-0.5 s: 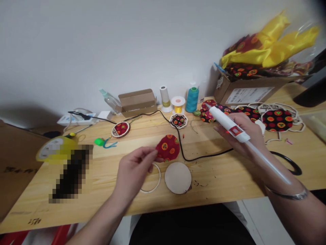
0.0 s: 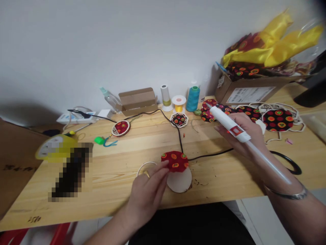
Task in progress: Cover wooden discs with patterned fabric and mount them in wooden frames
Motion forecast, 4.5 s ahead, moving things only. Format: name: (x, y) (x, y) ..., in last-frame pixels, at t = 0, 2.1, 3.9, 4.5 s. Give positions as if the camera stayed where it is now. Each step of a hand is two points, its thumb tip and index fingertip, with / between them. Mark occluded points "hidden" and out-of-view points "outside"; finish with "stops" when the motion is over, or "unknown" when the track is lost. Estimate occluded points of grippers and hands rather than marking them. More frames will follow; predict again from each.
red patterned fabric circle: (175, 161) (177, 178) (176, 167) (185, 162)
plain wooden disc: (179, 178) hidden hidden (174, 166)
white hot glue gun: (230, 124) (230, 129) (258, 113) hidden
left hand: (165, 175)/(169, 169) (148, 178)/(151, 165) (175, 179)/(169, 153) (172, 159)/(173, 158)
right hand: (217, 128)/(223, 126) (214, 132)/(222, 131) (230, 121)/(237, 118) unknown

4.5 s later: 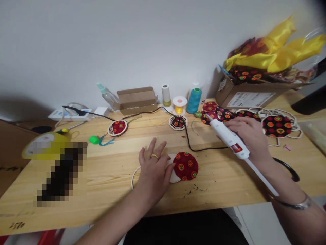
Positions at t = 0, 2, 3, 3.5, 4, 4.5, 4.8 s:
red patterned fabric circle: (185, 166) (174, 168) stops
thin wooden ring frame: (144, 179) (144, 179) (144, 179) (144, 179) (133, 171) (130, 169) (130, 169)
left hand: (171, 162)/(172, 161) (178, 195)/(182, 166) (186, 195)/(190, 166) (183, 198)/(185, 162) (139, 177)/(137, 154) (187, 191)/(190, 165) (186, 190)/(188, 164)

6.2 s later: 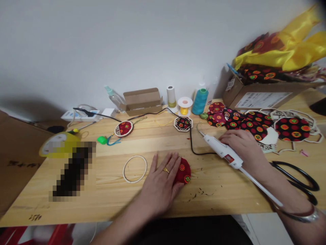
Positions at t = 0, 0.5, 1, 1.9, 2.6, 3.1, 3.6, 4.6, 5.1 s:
white hot glue gun: (223, 150) (222, 152) (227, 151) (213, 161) (206, 164) (224, 156) (245, 148) (198, 169) (201, 167)
left hand: (181, 181)/(182, 159) (185, 191)/(191, 167) (178, 187)/(170, 155) (178, 184)/(183, 176) (176, 184)/(183, 176) (176, 184)/(182, 176) (176, 184)/(183, 176) (180, 186)/(184, 174) (182, 188)/(183, 175)
right hand: (223, 149)/(220, 145) (222, 149)/(219, 145) (226, 148)/(220, 144) (213, 154)/(207, 152) (199, 165)/(204, 160) unknown

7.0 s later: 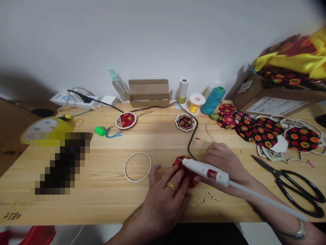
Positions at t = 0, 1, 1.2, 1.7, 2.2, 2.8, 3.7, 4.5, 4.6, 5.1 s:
white hot glue gun: (205, 171) (227, 174) (225, 174) (230, 176) (236, 181) (247, 187) (234, 200) (228, 201) (228, 199) (244, 186)
left hand: (189, 190)/(192, 178) (189, 190)/(191, 180) (189, 189)/(190, 180) (190, 189)/(190, 180) (189, 189)/(191, 180) (189, 188)/(191, 179) (176, 196)/(187, 186) (161, 191)/(174, 175) (161, 190)/(174, 175) (169, 183)/(174, 169)
right hand: (195, 175)/(206, 170) (215, 177)/(228, 175) (212, 177)/(227, 174) (217, 179)/(229, 176) (222, 184)/(233, 180) (231, 190)/(241, 185) (221, 205)/(231, 196) (215, 205)/(227, 197) (214, 201)/(227, 194) (229, 185)/(232, 175)

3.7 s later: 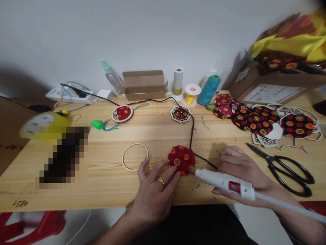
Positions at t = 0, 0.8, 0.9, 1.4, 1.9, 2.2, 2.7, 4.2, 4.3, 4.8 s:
red patterned fabric circle: (181, 160) (176, 162) (175, 162) (177, 162) (176, 162) (176, 161) (176, 162) (176, 162) (175, 162) (172, 162)
white hot glue gun: (225, 183) (219, 184) (219, 182) (235, 170) (211, 186) (204, 189) (206, 189) (216, 185) (214, 183) (206, 176)
left hand: (171, 182)/(182, 173) (156, 178)/(169, 163) (157, 178)/(169, 163) (164, 170)/(168, 157) (162, 168)/(163, 155) (163, 168)/(164, 155) (164, 168)/(164, 156) (163, 168)/(164, 156) (160, 169)/(163, 155) (157, 168)/(157, 154)
right hand: (212, 188)/(222, 180) (207, 188)/(219, 181) (206, 185)/(218, 178) (221, 170)/(224, 161) (206, 177)/(205, 175) (202, 184)/(201, 181) (197, 189)/(208, 183) (203, 188)/(214, 181) (201, 185)/(211, 179) (195, 178)/(203, 171)

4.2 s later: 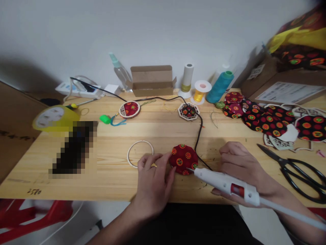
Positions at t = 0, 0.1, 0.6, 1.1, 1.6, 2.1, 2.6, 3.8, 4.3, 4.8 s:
white hot glue gun: (227, 185) (225, 183) (217, 176) (264, 147) (220, 171) (206, 176) (205, 173) (207, 177) (206, 177) (209, 181)
left hand: (171, 165)/(172, 153) (168, 166)/(172, 152) (165, 165)/(165, 151) (166, 165)/(174, 154) (171, 167)/(172, 153) (171, 166)/(172, 153) (170, 166)/(172, 153) (169, 168)/(173, 152) (167, 171)/(173, 152) (170, 168)/(173, 152)
right hand: (213, 187)/(224, 181) (211, 184)/(221, 178) (205, 177)/(213, 170) (263, 144)/(256, 141) (218, 160)/(214, 160) (203, 169)/(205, 168) (196, 173)/(204, 166) (197, 182)/(206, 169) (197, 184)/(205, 169) (199, 188)/(206, 172)

